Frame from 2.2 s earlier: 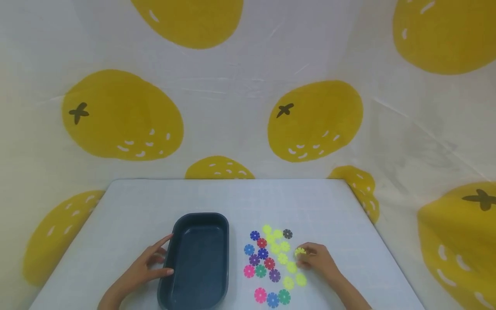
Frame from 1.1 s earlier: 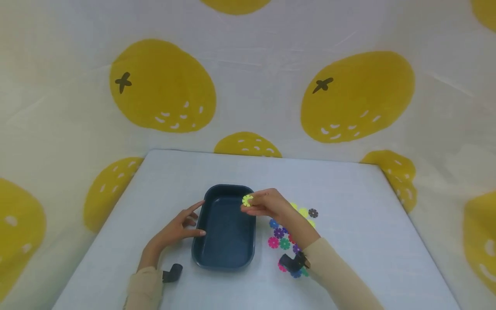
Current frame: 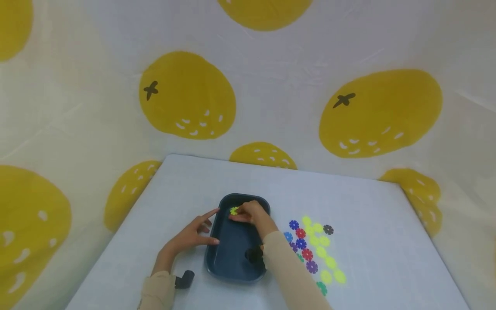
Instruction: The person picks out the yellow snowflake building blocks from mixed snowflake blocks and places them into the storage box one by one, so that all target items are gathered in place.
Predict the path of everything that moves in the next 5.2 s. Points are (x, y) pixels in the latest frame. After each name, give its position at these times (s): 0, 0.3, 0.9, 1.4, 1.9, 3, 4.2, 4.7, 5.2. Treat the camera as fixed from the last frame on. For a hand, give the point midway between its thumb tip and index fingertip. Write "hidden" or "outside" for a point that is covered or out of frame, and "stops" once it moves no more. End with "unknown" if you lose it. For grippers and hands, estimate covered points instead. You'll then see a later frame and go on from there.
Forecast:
right hand: (234, 212) (234, 211) (239, 212) (240, 213) (237, 208) (287, 225) (347, 258) (349, 269) (345, 275)

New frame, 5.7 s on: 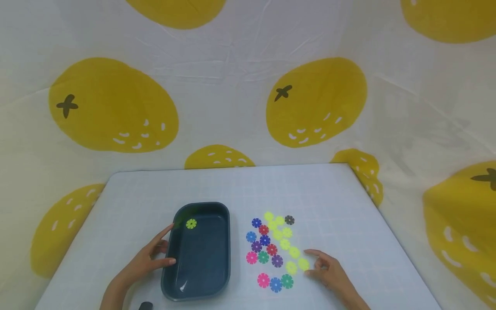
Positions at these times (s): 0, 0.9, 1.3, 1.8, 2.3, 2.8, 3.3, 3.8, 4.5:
yellow snowflake block: (304, 264) (304, 264) (307, 267) (311, 267) (313, 268) (313, 267) (311, 266) (306, 264) (293, 257)
right hand: (307, 265) (305, 268) (307, 271) (313, 272) (316, 269) (316, 268) (313, 267) (309, 265) (297, 258)

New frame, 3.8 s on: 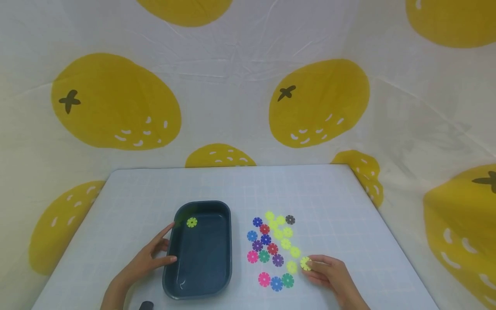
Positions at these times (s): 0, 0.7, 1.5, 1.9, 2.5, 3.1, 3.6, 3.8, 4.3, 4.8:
yellow snowflake block: (306, 263) (294, 257) (279, 253) (269, 254) (260, 251) (255, 249) (251, 247) (249, 246) (240, 244) (232, 245)
right hand: (310, 264) (298, 257) (280, 254) (270, 253) (261, 249) (255, 247) (251, 244) (248, 244) (240, 242) (232, 243)

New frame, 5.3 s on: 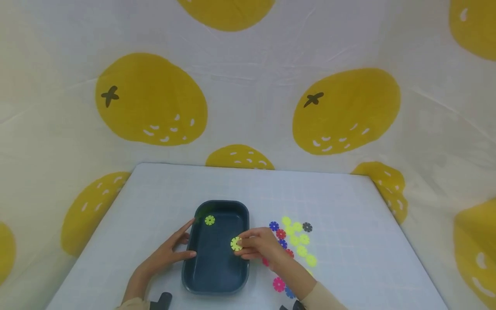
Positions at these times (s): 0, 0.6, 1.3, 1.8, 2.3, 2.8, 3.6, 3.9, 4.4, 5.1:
yellow snowflake block: (236, 244) (226, 235) (217, 225) (212, 221) (209, 222) (207, 223) (207, 232) stops
right hand: (236, 241) (225, 233) (217, 222) (212, 220) (208, 221) (207, 223) (208, 232) (207, 232) (210, 229) (211, 224)

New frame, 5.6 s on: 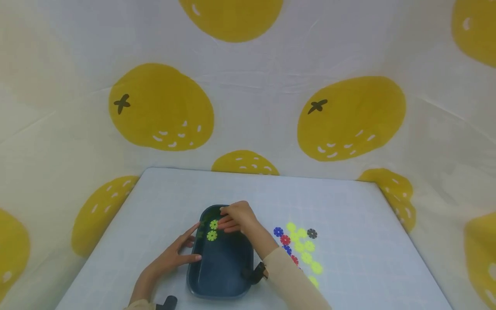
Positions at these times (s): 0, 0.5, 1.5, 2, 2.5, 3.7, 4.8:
right hand: (218, 213) (234, 208) (284, 212) (293, 216) (295, 222) (291, 229) (291, 230)

